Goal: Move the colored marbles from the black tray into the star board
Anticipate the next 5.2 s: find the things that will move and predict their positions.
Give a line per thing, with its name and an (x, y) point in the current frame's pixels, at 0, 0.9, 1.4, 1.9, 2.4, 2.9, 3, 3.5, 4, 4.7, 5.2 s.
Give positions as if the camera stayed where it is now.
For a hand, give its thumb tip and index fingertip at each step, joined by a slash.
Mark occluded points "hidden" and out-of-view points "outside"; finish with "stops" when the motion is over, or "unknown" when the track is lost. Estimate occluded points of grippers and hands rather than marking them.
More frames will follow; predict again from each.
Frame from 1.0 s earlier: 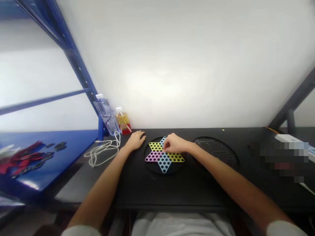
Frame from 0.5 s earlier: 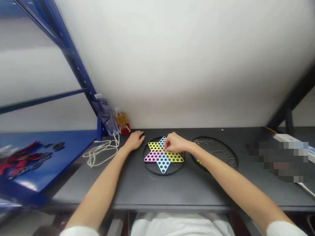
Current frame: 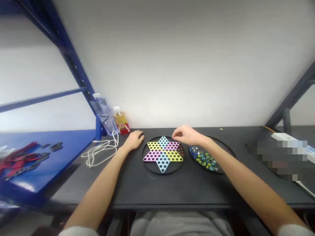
right hand: (176, 139)/(173, 140) (197, 145)/(196, 144) (195, 139)/(196, 142) (194, 146)/(196, 147) (203, 127)/(207, 134) (196, 152)/(196, 151) (196, 151)/(196, 150) (205, 126)/(208, 134) (199, 153)/(199, 153) (205, 135)/(212, 142) (217, 162)/(216, 160)

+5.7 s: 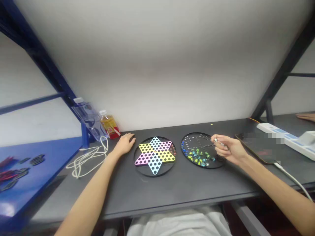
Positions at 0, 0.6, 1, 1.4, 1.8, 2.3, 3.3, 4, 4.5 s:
handful of white marbles: (216, 140) (212, 140) (210, 140) (207, 139) (201, 128) (191, 136) (172, 150) (174, 152) (174, 152)
left hand: (135, 139)/(135, 134) (136, 139)/(135, 134) (136, 139)/(135, 135) (140, 150)/(138, 149) (139, 150)/(140, 149) (151, 140)/(152, 140) (149, 139)/(150, 141) stops
right hand: (217, 139)/(212, 142) (210, 160)/(213, 164) (208, 163)/(210, 166) (210, 139)/(208, 142) (201, 121)/(202, 127) (176, 130)/(182, 135) (168, 134)/(172, 140) (168, 139)/(171, 142) (195, 141)/(195, 142)

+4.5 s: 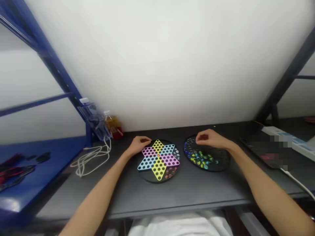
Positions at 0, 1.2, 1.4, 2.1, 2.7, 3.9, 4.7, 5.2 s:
right hand: (198, 143)/(198, 143) (197, 152)/(197, 151) (196, 151)/(197, 151) (199, 132)/(202, 134) (200, 151)/(199, 149) (201, 153)/(201, 154) (211, 128)/(209, 131) (207, 147)/(212, 153)

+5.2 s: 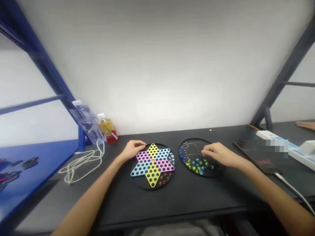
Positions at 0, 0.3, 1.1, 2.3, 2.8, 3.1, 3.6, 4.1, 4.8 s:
right hand: (203, 152)/(207, 158) (207, 159)/(206, 159) (211, 136)/(210, 138) (202, 156)/(203, 157) (213, 139)/(220, 149) (208, 157)/(213, 164) (203, 155)/(204, 157) (201, 127)/(205, 133) (184, 132)/(192, 139)

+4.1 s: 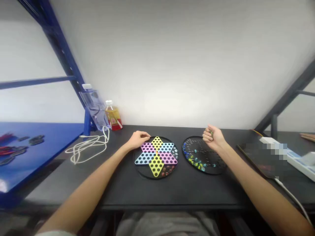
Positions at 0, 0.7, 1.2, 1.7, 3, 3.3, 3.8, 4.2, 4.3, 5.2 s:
handful of green marbles: (210, 130) hidden hidden hidden (177, 152) stops
left hand: (149, 138)/(151, 138) (150, 138)/(150, 139) (163, 136)/(163, 136) (151, 140)/(153, 138) stops
right hand: (207, 126)/(211, 131) (189, 128)/(197, 135) (174, 128)/(181, 136) (171, 131)/(177, 139) (171, 133)/(176, 141) (171, 133)/(175, 141) (171, 133)/(175, 142) (182, 141)/(183, 143) (190, 139)/(191, 141) (195, 145)/(197, 146)

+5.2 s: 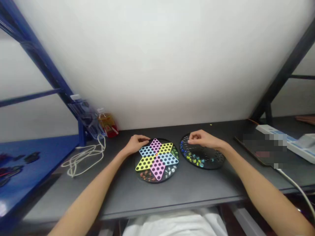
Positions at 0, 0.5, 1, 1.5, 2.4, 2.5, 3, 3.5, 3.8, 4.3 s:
right hand: (191, 143)/(193, 144) (195, 151)/(196, 151) (190, 138)/(198, 141) (199, 160)/(197, 159) (206, 148)/(209, 150) (214, 159)/(214, 158) (216, 136)/(214, 139) (205, 144)/(210, 152) (204, 159)/(202, 160) (212, 140)/(209, 144)

